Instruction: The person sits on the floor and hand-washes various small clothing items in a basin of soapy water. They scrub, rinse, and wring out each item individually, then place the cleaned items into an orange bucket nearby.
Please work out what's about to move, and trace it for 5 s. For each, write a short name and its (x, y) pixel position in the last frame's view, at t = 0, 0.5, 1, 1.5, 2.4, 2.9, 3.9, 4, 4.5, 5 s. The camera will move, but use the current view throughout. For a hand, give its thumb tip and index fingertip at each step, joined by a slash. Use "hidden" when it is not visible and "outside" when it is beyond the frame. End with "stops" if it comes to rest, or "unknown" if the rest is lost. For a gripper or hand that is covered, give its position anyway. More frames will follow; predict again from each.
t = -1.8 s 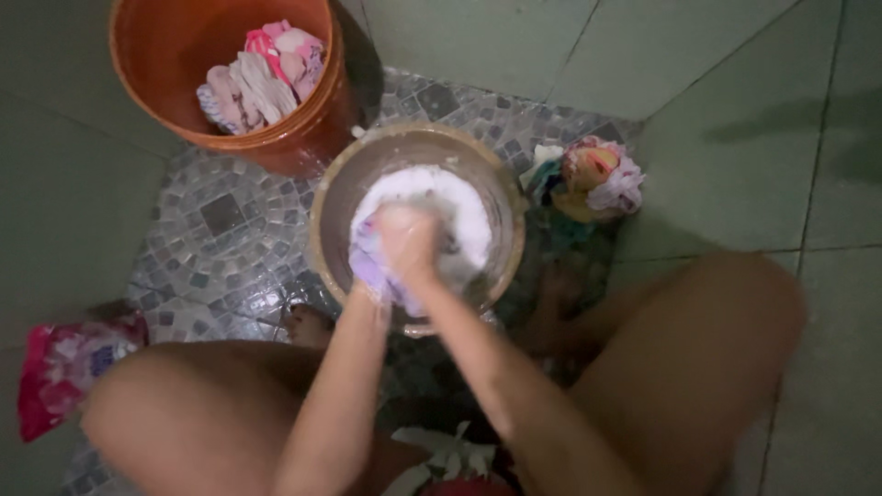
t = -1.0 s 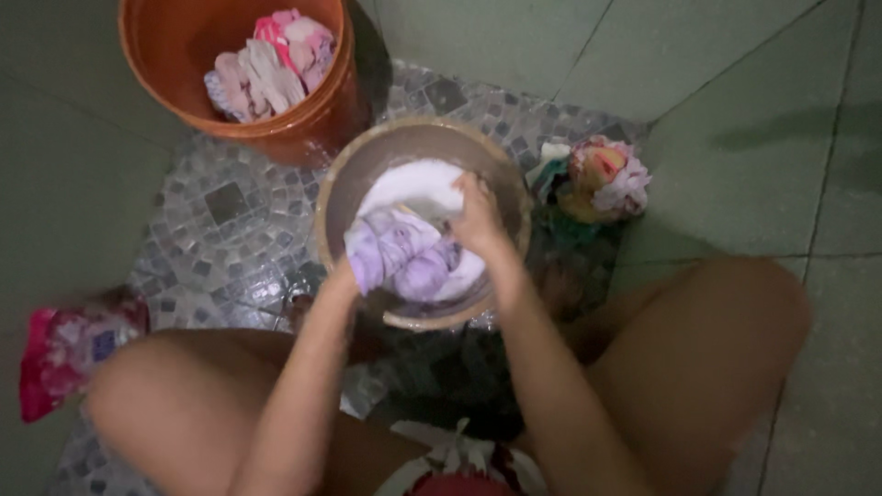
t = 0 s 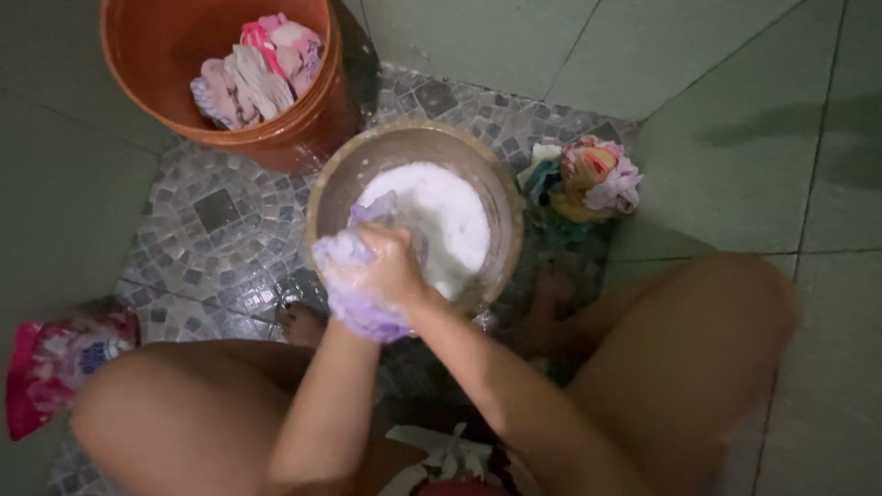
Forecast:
lavender garment with pastel stripes: (361, 276) (364, 242) (358, 228) (396, 255) (400, 244) (398, 232) (413, 228) (393, 249) (395, 236) (418, 249)
left hand: (375, 226)/(385, 211) (383, 220)/(382, 194) (331, 190)/(352, 182) (390, 231)/(400, 228) (376, 219)/(402, 214) (311, 236)/(370, 214) (387, 216)/(413, 214) (389, 221)/(411, 218) (358, 253)/(364, 209) (414, 260)/(417, 261)
right hand: (358, 244)/(368, 225) (415, 255)/(418, 211) (392, 226)/(397, 215) (449, 181)/(453, 195) (361, 217)/(370, 223) (450, 176)/(470, 152) (408, 212)/(411, 215) (404, 223)/(406, 220) (473, 174)/(482, 198) (441, 252)/(442, 188)

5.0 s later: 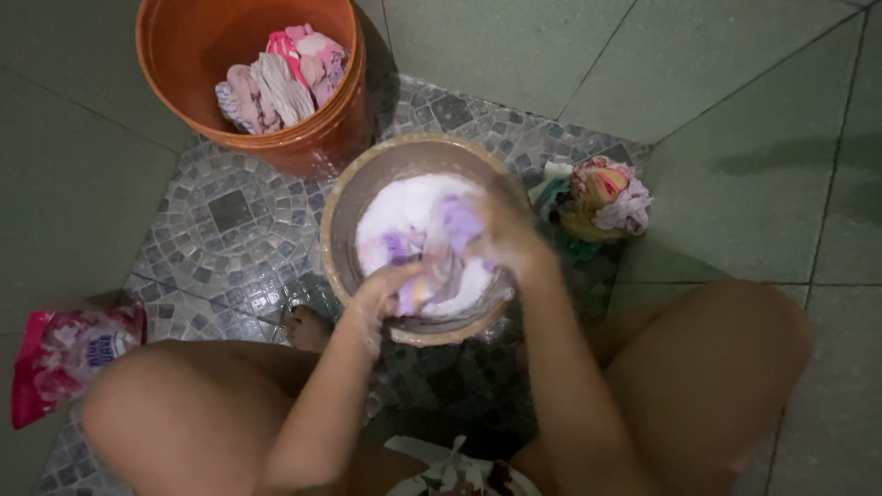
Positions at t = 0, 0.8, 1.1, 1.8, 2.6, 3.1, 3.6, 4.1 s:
lavender garment with pastel stripes: (431, 251) (423, 240) (425, 250) (405, 249) (438, 220) (434, 212) (443, 204) (425, 243)
left hand: (426, 261)/(429, 263) (409, 226)/(420, 224) (404, 218)/(405, 215) (378, 222)/(407, 232) (412, 208)/(439, 203) (388, 187)/(395, 169) (460, 243)/(454, 226) (479, 303)/(486, 297)
right hand: (455, 255)/(459, 191) (401, 205)/(407, 210) (429, 199)/(435, 209) (404, 261)/(396, 242) (483, 170)/(444, 165) (432, 196)/(432, 161) (407, 177)/(389, 155) (383, 212)/(391, 224)

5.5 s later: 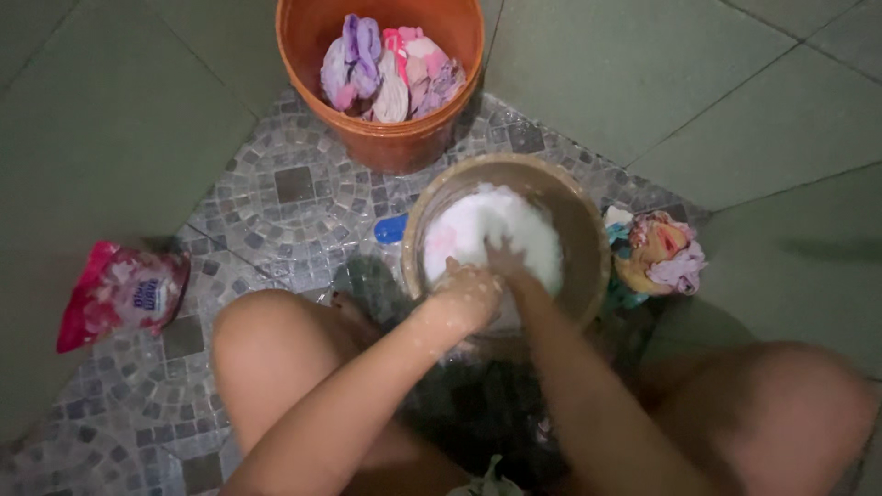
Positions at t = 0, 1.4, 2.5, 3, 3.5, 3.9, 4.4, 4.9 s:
pink cartoon-print garment: hidden (498, 232) (519, 256) (566, 235) (573, 224) (568, 226) (558, 231) (505, 252)
left hand: (492, 308)/(499, 273) (492, 194)/(501, 187) (511, 276)/(521, 247) (532, 289)/(536, 252) (536, 270)/(547, 244) (537, 263)/(557, 230) (547, 260)/(550, 270) (501, 214)/(513, 229)
right hand: (474, 274)/(479, 270) (539, 233)/(514, 228) (534, 248)/(522, 236) (542, 244)/(544, 211) (543, 245)/(539, 213) (557, 223)/(532, 212) (575, 209)/(548, 180) (533, 243)/(519, 246)

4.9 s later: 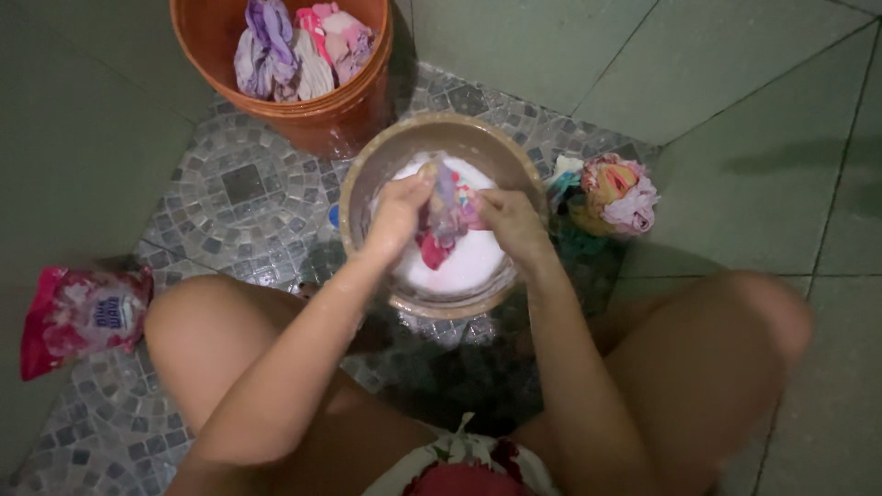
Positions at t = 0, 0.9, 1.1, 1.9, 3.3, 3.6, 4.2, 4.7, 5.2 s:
pink cartoon-print garment: (445, 214) (463, 199) (483, 185) (495, 184) (417, 218) (443, 231) (397, 201) (450, 240) (400, 200)
left hand: (431, 176)/(448, 189) (439, 211)/(443, 176) (417, 198)/(429, 191) (400, 233)/(397, 189) (400, 189)/(413, 182) (446, 218)/(456, 217) (352, 176)/(380, 165) (438, 223)/(448, 228) (370, 178)/(386, 175)
right hand: (471, 200)/(461, 206) (510, 132)/(501, 140) (566, 106)/(549, 122) (609, 111)/(596, 123) (406, 231)/(410, 210) (426, 189)/(437, 180) (439, 225)/(441, 209) (465, 173)/(469, 180) (418, 228)/(427, 214)

